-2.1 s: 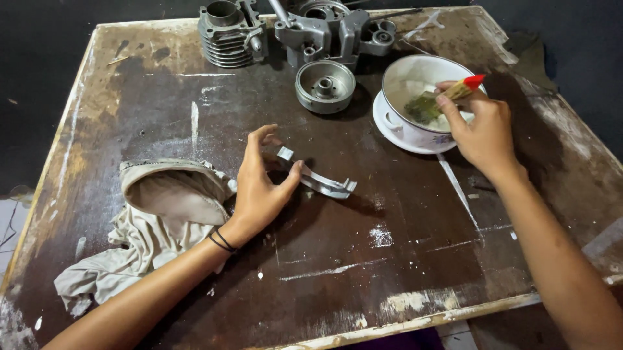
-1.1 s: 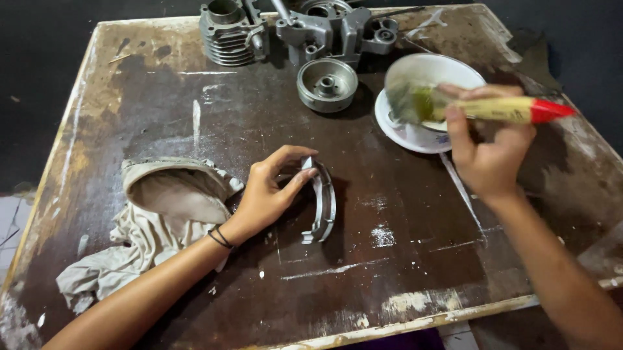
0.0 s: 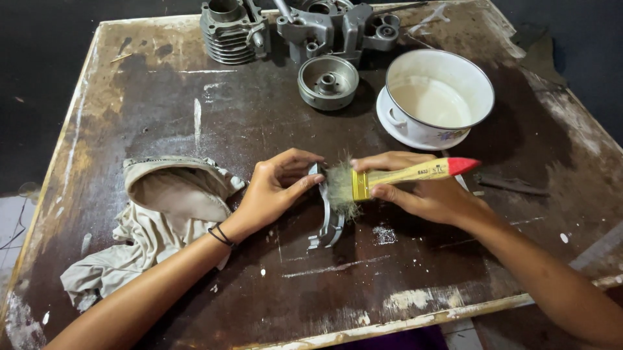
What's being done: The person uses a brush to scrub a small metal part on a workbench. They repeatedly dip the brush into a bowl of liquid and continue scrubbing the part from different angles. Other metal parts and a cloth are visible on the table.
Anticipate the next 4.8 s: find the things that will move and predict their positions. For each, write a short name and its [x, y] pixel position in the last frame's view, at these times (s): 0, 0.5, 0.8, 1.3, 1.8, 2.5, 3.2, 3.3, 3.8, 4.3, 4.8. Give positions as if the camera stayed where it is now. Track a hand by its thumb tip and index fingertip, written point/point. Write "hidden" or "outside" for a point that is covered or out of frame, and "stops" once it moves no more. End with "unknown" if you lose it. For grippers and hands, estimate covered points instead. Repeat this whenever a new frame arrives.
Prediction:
curved silver metal part: [329, 211] [328, 208] [326, 207] [324, 200] [327, 198] [320, 199] [319, 194] stops
red-tipped wooden paintbrush: [399, 176] [396, 185] [394, 187] [393, 176] [390, 190] [390, 181] [392, 179] [391, 186] [390, 182] [375, 216] [390, 192]
left hand: [318, 178]/[320, 162] [319, 180]/[321, 162] [318, 179]/[320, 161] [315, 176]/[316, 153] [313, 172]/[317, 152] [314, 174]/[317, 154] [313, 169]/[312, 150] [315, 170]/[314, 147] [327, 194]/[325, 151] [322, 185]/[322, 153] [320, 178]/[318, 151]
right hand: [372, 192]/[359, 168] [377, 204]/[366, 200] [374, 209]/[363, 204] [365, 196]/[357, 182] [360, 200]/[354, 174] [369, 200]/[358, 195] [367, 202]/[358, 191] [366, 208]/[355, 195] [368, 203]/[357, 191] [347, 217]/[340, 186] [364, 209]/[354, 196]

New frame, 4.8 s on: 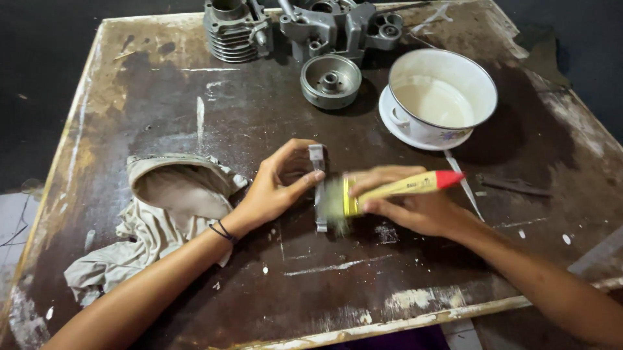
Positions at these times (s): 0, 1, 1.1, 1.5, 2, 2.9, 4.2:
red-tipped wooden paintbrush: [391, 190] [394, 185] [393, 184] [390, 192] [389, 186] [389, 201] [388, 207]
right hand: [365, 207]/[355, 194] [366, 200]/[358, 187] [367, 203]/[358, 194] [368, 211]/[357, 206] [367, 206]/[357, 199] [357, 214]/[353, 195] [356, 218]/[353, 195]

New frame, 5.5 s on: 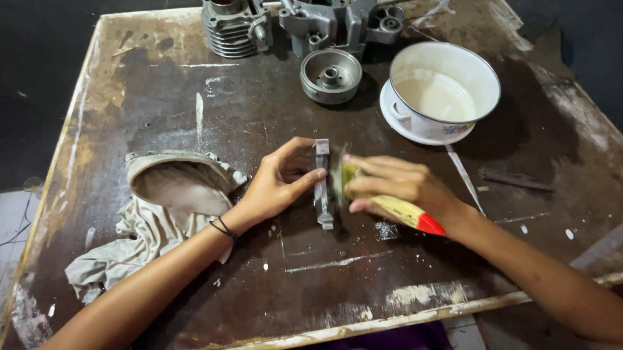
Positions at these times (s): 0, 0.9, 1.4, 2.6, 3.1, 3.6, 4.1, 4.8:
red-tipped wooden paintbrush: [384, 201] [391, 194] [391, 188] [389, 193] [386, 187] [388, 190] [458, 100] [431, 160]
right hand: [356, 210]/[351, 190] [365, 215]/[359, 202] [363, 205]/[358, 193] [366, 217]/[357, 207] [360, 205]/[355, 194] [359, 212]/[352, 195] [435, 95]/[444, 89] [395, 160]/[402, 134]

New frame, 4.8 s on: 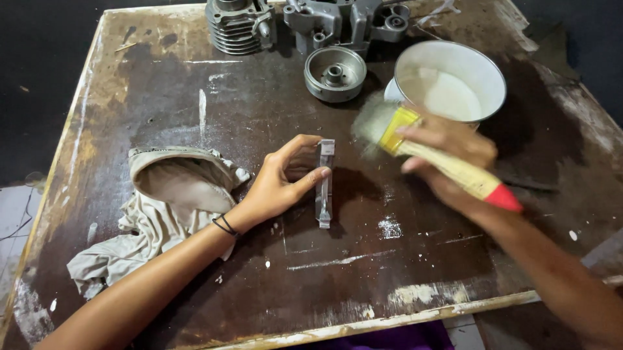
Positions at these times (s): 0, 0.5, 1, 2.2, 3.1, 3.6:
red-tipped wooden paintbrush: [435, 158] [392, 203] [401, 197] [403, 200] stops
right hand: [399, 158]/[406, 132] [357, 208]/[359, 187] [369, 219]/[358, 200] [369, 222]/[363, 209] [366, 225]/[359, 211] [367, 222]/[357, 208]

